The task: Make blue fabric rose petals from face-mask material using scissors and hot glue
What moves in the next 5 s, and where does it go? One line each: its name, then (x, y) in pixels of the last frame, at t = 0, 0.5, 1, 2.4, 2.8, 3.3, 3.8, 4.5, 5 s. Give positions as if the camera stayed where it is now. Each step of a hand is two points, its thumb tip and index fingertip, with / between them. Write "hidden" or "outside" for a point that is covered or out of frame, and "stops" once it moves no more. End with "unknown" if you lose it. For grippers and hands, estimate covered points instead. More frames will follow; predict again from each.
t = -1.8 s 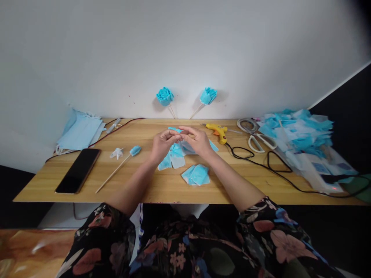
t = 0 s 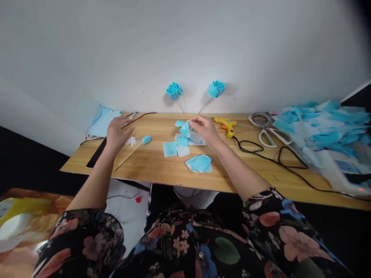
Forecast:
blue and white mask fabric square: (185, 130) (191, 129) (190, 124) (193, 129) (193, 128) (195, 129) (195, 130) (192, 128) (195, 129)
left hand: (136, 126)/(134, 123) (190, 127)/(188, 135) (188, 120)/(186, 130) (194, 130)/(190, 138) (193, 131)/(190, 138) (194, 132)/(191, 138) (194, 133)/(190, 138) (189, 129)/(185, 136) (194, 133)/(190, 138)
right hand: (189, 123)/(189, 125) (193, 119)/(194, 124) (207, 119)/(203, 113) (194, 134)/(193, 123) (194, 133)/(194, 120) (195, 133)/(194, 120) (193, 134)/(193, 121) (197, 128)/(196, 119) (194, 133)/(193, 121)

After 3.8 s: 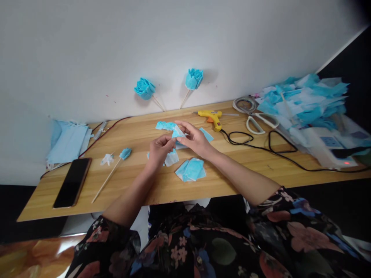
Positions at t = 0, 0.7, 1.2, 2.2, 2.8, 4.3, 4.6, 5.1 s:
blue and white mask fabric square: (178, 134) (173, 132) (177, 133) (174, 133) (172, 134) (169, 134) (175, 138) (179, 142)
left hand: (178, 138)/(175, 144) (171, 134)/(168, 143) (177, 138)/(174, 145) (170, 134)/(168, 141) (170, 134)/(167, 142) (169, 133)/(166, 142) (176, 139)/(172, 145) (180, 144)/(179, 148)
right hand: (177, 139)/(173, 123) (180, 132)/(176, 120) (178, 138)/(173, 123) (178, 137)/(174, 124) (182, 131)/(177, 122) (182, 137)/(173, 135) (183, 129)/(177, 125) (179, 136)/(179, 137)

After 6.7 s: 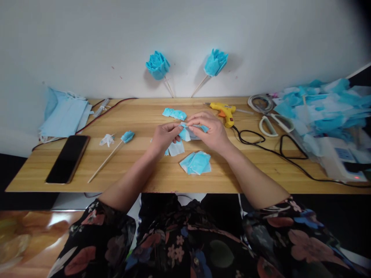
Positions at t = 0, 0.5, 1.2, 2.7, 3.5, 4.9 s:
left hand: (185, 126)/(184, 132) (184, 123)/(183, 130) (186, 126)/(185, 130) (186, 125)/(182, 131) (181, 120)/(179, 127) (187, 127)/(184, 129)
right hand: (189, 127)/(186, 128) (192, 127)/(186, 126) (190, 125)/(186, 115) (192, 123)/(187, 112) (187, 130)/(184, 130) (187, 128)/(190, 121)

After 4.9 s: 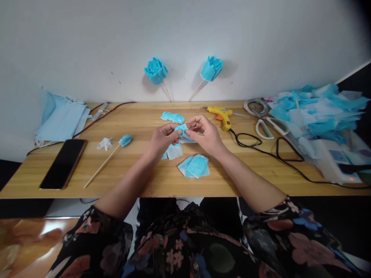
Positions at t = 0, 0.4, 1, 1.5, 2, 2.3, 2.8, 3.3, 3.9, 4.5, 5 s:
blue and white mask fabric square: (181, 130) (181, 129) (181, 131) (184, 128) (182, 129) (183, 130) (182, 128) (184, 129) (185, 131) (187, 134) (189, 135)
left hand: (185, 130)/(182, 133) (187, 133)/(182, 135) (184, 135)/(181, 139) (185, 131)/(181, 134) (184, 132)/(179, 137) (185, 132)/(180, 138) (184, 134)/(178, 137) (183, 131)/(180, 132) (185, 135)/(178, 140) (185, 134)/(183, 138) (185, 135)/(183, 139)
right hand: (185, 132)/(188, 124) (185, 132)/(186, 119) (187, 133)/(183, 119) (189, 131)/(185, 118) (185, 133)/(182, 121) (185, 135)/(181, 121) (188, 128)/(184, 118) (186, 133)/(182, 119) (187, 129)/(183, 120) (188, 128)/(184, 121) (185, 133)/(182, 123)

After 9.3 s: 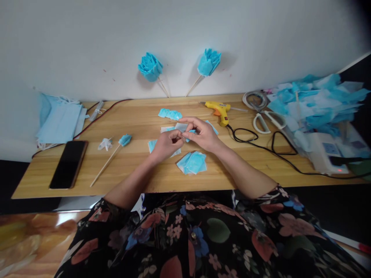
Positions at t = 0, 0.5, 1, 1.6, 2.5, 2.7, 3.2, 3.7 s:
blue and white mask fabric square: (187, 137) (181, 124) (183, 125) (186, 122) (170, 123) (169, 122) (167, 121) (165, 118)
yellow hot glue gun: (220, 110) (220, 110) (220, 110) (220, 110) (220, 110) (219, 109) (231, 107) (214, 114)
left hand: (185, 139)/(180, 143) (182, 129)/(177, 134) (183, 131)/(177, 135) (182, 129)/(182, 131) (173, 124)/(171, 129) (169, 121)/(168, 127) (168, 119)/(167, 127) (165, 118)/(164, 124)
right hand: (181, 134)/(178, 121) (186, 127)/(182, 110) (183, 131)/(181, 114) (188, 124)/(188, 112) (229, 107)/(232, 112) (216, 115)/(225, 115) (228, 118)/(234, 109) (212, 120)/(208, 114)

